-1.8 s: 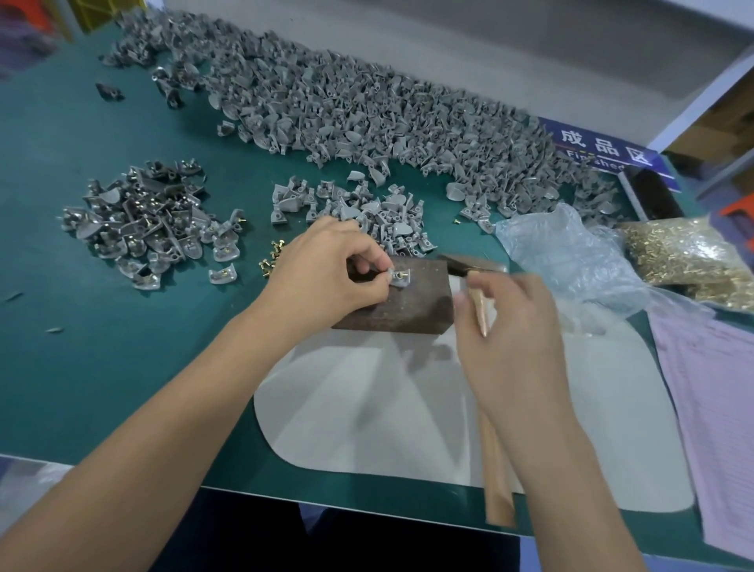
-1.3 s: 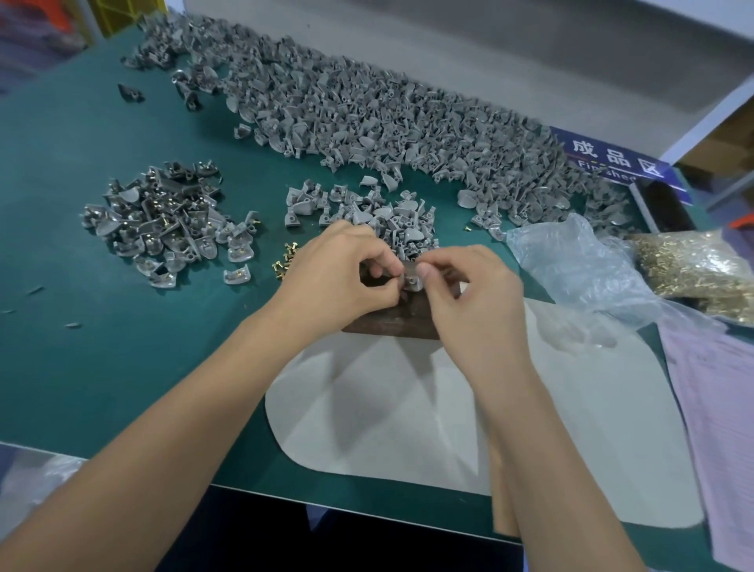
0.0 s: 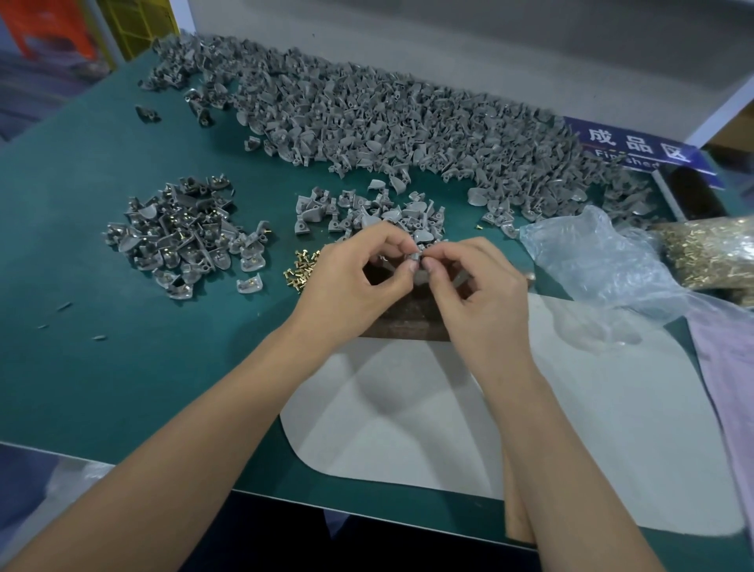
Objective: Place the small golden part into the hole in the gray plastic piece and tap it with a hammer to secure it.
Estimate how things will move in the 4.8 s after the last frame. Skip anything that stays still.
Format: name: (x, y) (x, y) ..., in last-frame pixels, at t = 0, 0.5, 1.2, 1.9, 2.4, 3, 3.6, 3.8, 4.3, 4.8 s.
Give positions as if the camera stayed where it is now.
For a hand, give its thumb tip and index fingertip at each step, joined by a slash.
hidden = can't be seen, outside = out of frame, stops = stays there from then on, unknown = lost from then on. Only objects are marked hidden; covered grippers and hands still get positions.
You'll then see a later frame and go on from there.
wooden-handled hammer: (507, 460) (507, 460) (507, 460) (507, 460) (507, 460) (507, 460) (507, 460) (507, 460) (532, 353) (505, 360)
gray plastic piece: (417, 263) (420, 262) (418, 266) (417, 265) (417, 264) (420, 266) (420, 263) (424, 268) (418, 285) (417, 285)
left hand: (408, 263)/(411, 252) (412, 264)/(415, 253) (411, 267)/(414, 255) (411, 268)/(414, 258) (412, 268)/(410, 258) (413, 270)/(414, 257) (412, 268)/(415, 256) (415, 269)/(415, 260) (410, 287)/(405, 284) (408, 286)/(406, 284)
right hand: (434, 261)/(428, 255) (434, 262)/(431, 257) (432, 268)/(428, 267) (431, 265)/(428, 265) (430, 264)/(427, 264) (431, 267)/(429, 264) (428, 270)/(428, 255) (475, 265)/(475, 248) (524, 342)/(522, 360) (503, 352)/(489, 297)

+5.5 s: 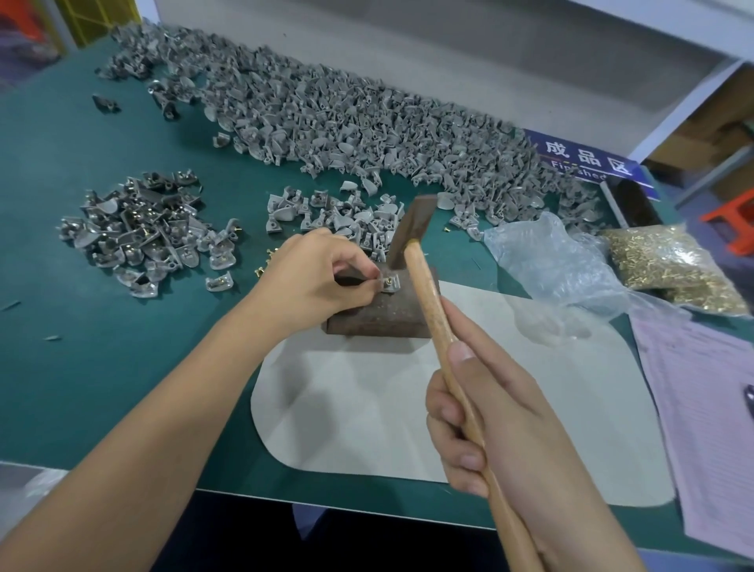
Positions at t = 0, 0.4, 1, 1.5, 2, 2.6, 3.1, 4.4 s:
wooden-handled hammer: (448, 348) (446, 354) (449, 352) (439, 353) (434, 353) (431, 347) (427, 350) (439, 346)
right hand: (447, 339)/(429, 285) (447, 344)/(432, 292) (450, 344)/(434, 290) (443, 350)/(428, 296) (441, 349)/(426, 296) stops

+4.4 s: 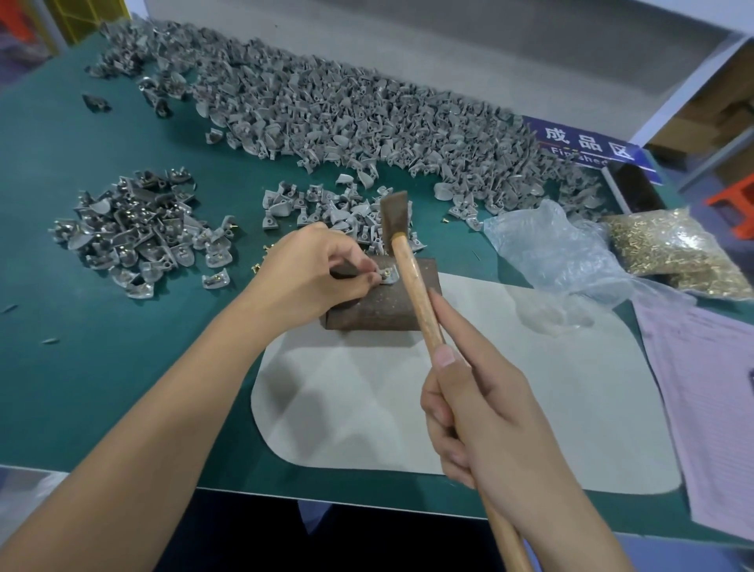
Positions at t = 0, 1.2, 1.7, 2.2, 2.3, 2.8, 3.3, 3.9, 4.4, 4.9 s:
wooden-handled hammer: (436, 340) (429, 344) (429, 342) (429, 342) (436, 342) (483, 346) (471, 382) stops
gray plastic piece: (388, 275) (387, 274) (387, 275) (386, 274) (388, 276) (385, 261) (267, 268) (142, 295) (136, 262) hidden
left hand: (372, 278)/(371, 279) (374, 278)/(372, 278) (378, 277)/(370, 279) (381, 277)/(368, 278) (380, 275)/(369, 279) (371, 268)/(368, 265) (257, 278)/(257, 270) (135, 305)/(124, 301) (125, 268)/(119, 262) (178, 268)/(175, 254)
right hand: (436, 342)/(422, 283) (431, 344)/(430, 283) (431, 337)/(427, 280) (434, 338)/(430, 279) (441, 337)/(435, 281) (474, 350)/(482, 355) (314, 270)/(304, 250) (154, 301)/(136, 289) (138, 248)/(136, 243) (271, 210)/(264, 218)

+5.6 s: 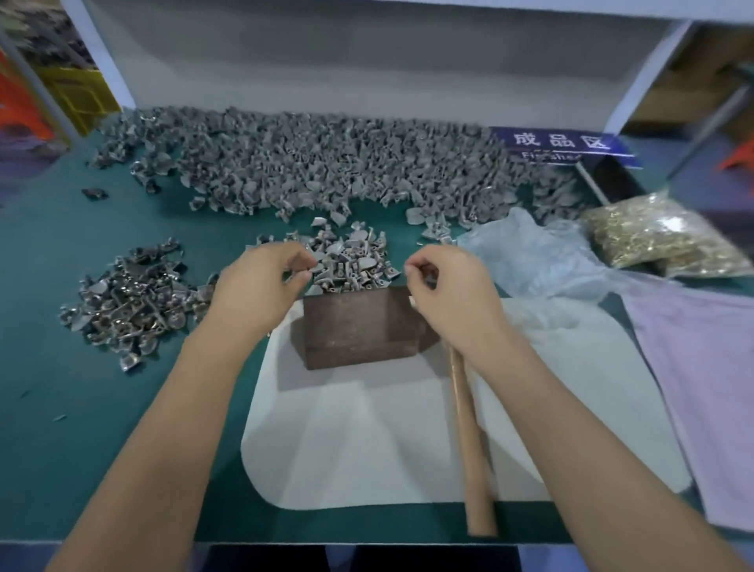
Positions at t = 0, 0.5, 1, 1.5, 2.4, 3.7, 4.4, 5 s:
gray plastic piece: hidden hidden (394, 268) (394, 247) (397, 244) (377, 286) stops
small golden pin: (420, 243) (420, 243) (420, 243) (421, 244) (410, 245) (381, 281) stops
left hand: (305, 273)/(314, 265) (397, 264)/(394, 251) (404, 265)/(393, 263) (399, 242)/(389, 243) (389, 253)/(394, 242) (372, 289)/(374, 274) (376, 291)/(377, 281) (376, 293)/(375, 287)
right hand: (413, 268)/(408, 275) (431, 268)/(422, 272) (435, 270)/(426, 274) (434, 247)/(424, 244) (417, 247)/(414, 238) (392, 286)/(389, 282) (393, 287)/(390, 287) (389, 292)/(387, 292)

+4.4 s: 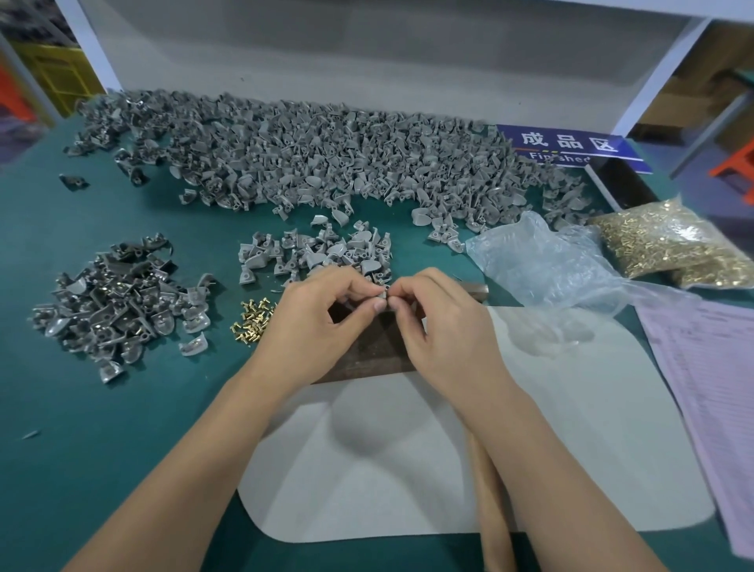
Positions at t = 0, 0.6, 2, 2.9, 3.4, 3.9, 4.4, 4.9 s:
wooden-handled hammer: (478, 454) (478, 454) (478, 454) (478, 454) (478, 454) (478, 454) (478, 454) (475, 367)
gray plastic piece: (384, 300) (384, 301) hidden hidden hidden hidden (377, 299) (372, 311)
small golden pin: (385, 292) (385, 294) hidden hidden hidden hidden hidden (369, 307)

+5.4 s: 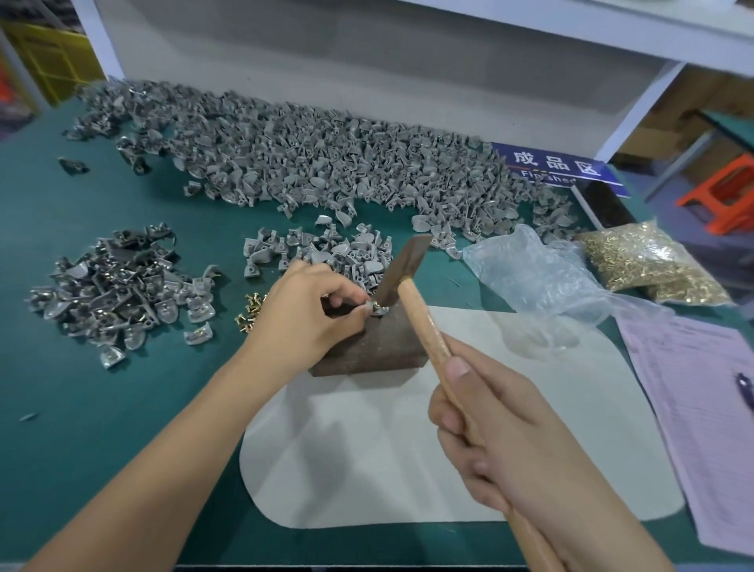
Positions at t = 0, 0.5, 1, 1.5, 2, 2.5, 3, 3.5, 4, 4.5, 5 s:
wooden-handled hammer: (448, 372) (445, 349) (444, 354) (443, 350) (452, 346) (469, 339) (448, 355) (456, 349) (458, 346) (449, 351) (463, 347)
right hand: (447, 354)/(409, 327) (433, 342)/(397, 307) (432, 344)/(397, 313) (432, 342)/(398, 303) (437, 334)/(404, 305) (448, 331)/(415, 303) (434, 344)/(395, 328) (437, 333)/(403, 310) (438, 333)/(406, 317) (432, 340)/(399, 345) (439, 333)/(406, 323)

